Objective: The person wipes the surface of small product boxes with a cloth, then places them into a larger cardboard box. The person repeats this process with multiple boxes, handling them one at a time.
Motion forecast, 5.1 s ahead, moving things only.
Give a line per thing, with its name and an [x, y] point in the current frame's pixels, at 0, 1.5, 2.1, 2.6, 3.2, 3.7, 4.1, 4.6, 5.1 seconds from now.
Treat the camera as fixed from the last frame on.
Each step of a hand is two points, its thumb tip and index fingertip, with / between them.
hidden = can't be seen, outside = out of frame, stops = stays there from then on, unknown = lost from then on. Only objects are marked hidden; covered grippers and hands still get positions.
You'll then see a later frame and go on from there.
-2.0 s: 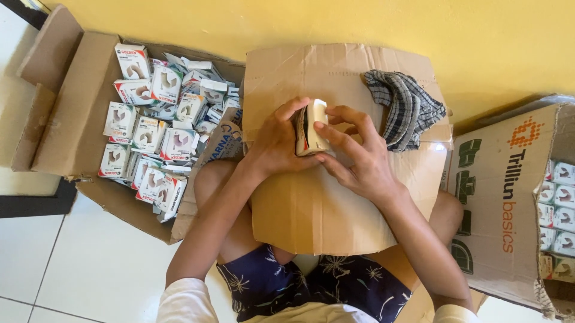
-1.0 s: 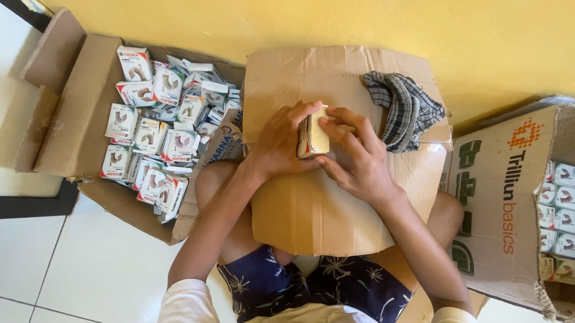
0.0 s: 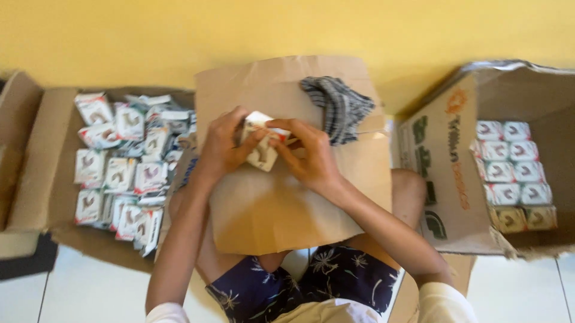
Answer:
small white product box: [262, 142] [573, 184] [457, 187] [439, 199] [438, 200] [445, 193] [454, 191] stops
left hand: [266, 134]/[254, 123] outside/[571, 163] [472, 179]/[450, 172] [456, 185]/[448, 180] [443, 188]/[435, 184] [454, 184]/[441, 186] [458, 184]/[446, 183] [466, 183]/[452, 188] [464, 183]/[450, 189]
right hand: [269, 143]/[268, 124] outside [477, 188]/[472, 193] [443, 194]/[443, 202] [445, 220]/[453, 227] [448, 220]/[440, 219] [472, 221]/[473, 217] [506, 245]/[502, 243] [492, 239]/[484, 239]

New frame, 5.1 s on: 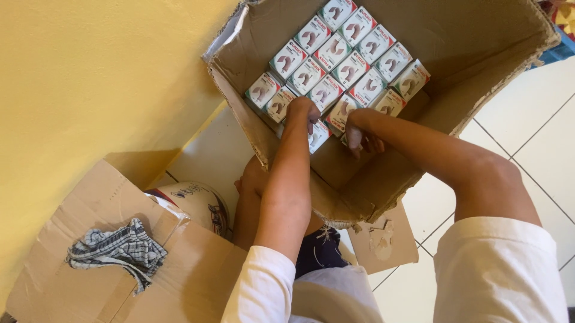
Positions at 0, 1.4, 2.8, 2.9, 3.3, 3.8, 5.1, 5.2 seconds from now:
left hand: [316, 122]/[311, 135] outside outside outside outside outside outside outside
right hand: [362, 167]/[365, 156] outside outside outside outside outside outside/[51, 322] outside/[58, 321]

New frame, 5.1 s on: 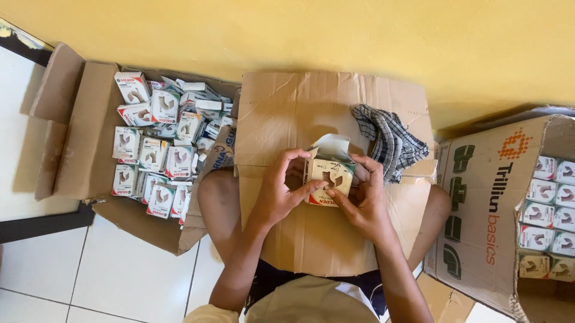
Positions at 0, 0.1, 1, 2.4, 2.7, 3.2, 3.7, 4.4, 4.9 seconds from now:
small white product box: [329, 180] [328, 180] [316, 180] [322, 177] [325, 178] [324, 180] [321, 188] stops
left hand: [323, 185]/[309, 153] [323, 185]/[309, 152] [309, 174]/[299, 137] [329, 218]/[312, 141] [330, 212]/[309, 145] [326, 211]/[309, 150] [322, 217]/[314, 167] [323, 215]/[313, 164] [324, 221]/[316, 165]
right hand: [330, 193]/[353, 155] [331, 193]/[351, 159] [328, 166]/[335, 126] [332, 163]/[337, 143] [350, 156]/[346, 139] [340, 179]/[358, 160] [340, 173]/[359, 136] [353, 165]/[341, 163] [347, 159]/[343, 158]

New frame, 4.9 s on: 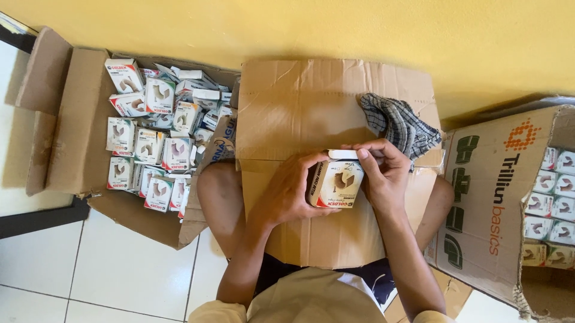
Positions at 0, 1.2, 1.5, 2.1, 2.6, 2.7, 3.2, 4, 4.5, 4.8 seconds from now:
gray plaid cloth: [400, 127] [400, 127] [400, 127] [400, 127] [400, 127] [400, 127] [375, 199] [350, 219] [351, 190] [342, 202]
left hand: [333, 213]/[325, 156] [340, 224]/[338, 157] [342, 227]/[337, 158] [343, 217]/[332, 153] [340, 215]/[330, 146] [340, 213]/[329, 147] [340, 210]/[331, 144] [328, 200]/[331, 136] [339, 206]/[332, 138] [336, 205]/[329, 139]
right hand: [358, 150]/[353, 148] [342, 155]/[340, 152] [345, 156]/[344, 153] [342, 155]/[342, 144] [389, 136]/[388, 132] [383, 121]/[406, 94] [358, 191]/[342, 182] [336, 207]/[324, 200] [342, 179]/[334, 169] [330, 197]/[321, 187]

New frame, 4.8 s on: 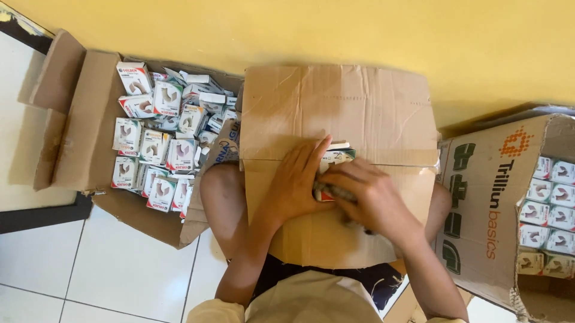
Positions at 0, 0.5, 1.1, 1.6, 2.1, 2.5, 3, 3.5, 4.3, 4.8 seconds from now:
small white product box: [333, 170] [337, 161] [333, 162] stops
gray plaid cloth: [343, 195] [375, 188] [369, 176] [361, 193] [356, 188] [352, 169] [345, 178] [353, 204] [361, 205] [359, 175]
left hand: [337, 203]/[331, 138] [341, 195]/[319, 145] [315, 160]/[320, 139] [312, 161]/[325, 145] [313, 159]/[319, 138] [312, 160]/[314, 152] stops
right hand: [331, 194]/[322, 184] [365, 170]/[366, 157] [362, 157]/[368, 142] [342, 186]/[335, 169] [337, 178]/[328, 162] [339, 153]/[340, 144] [332, 170]/[328, 157] [335, 193]/[327, 179] [338, 192]/[332, 176] [348, 156]/[345, 143]

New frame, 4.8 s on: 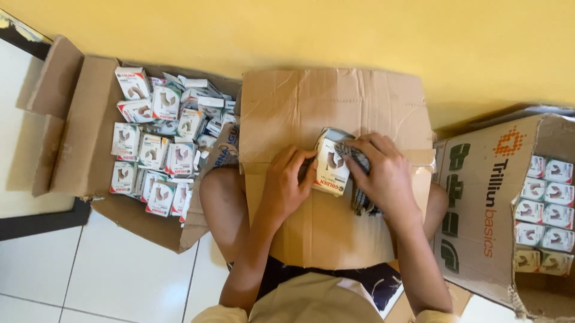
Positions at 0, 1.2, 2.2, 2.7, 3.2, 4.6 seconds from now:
gray plaid cloth: [359, 177] [349, 175] [365, 200] [361, 211] [361, 192] [359, 202]
right hand: [348, 159]/[345, 146] [333, 162]/[332, 149] [350, 181]/[354, 168] [338, 189]/[338, 177] [347, 170]/[351, 160] [339, 182]/[338, 172]

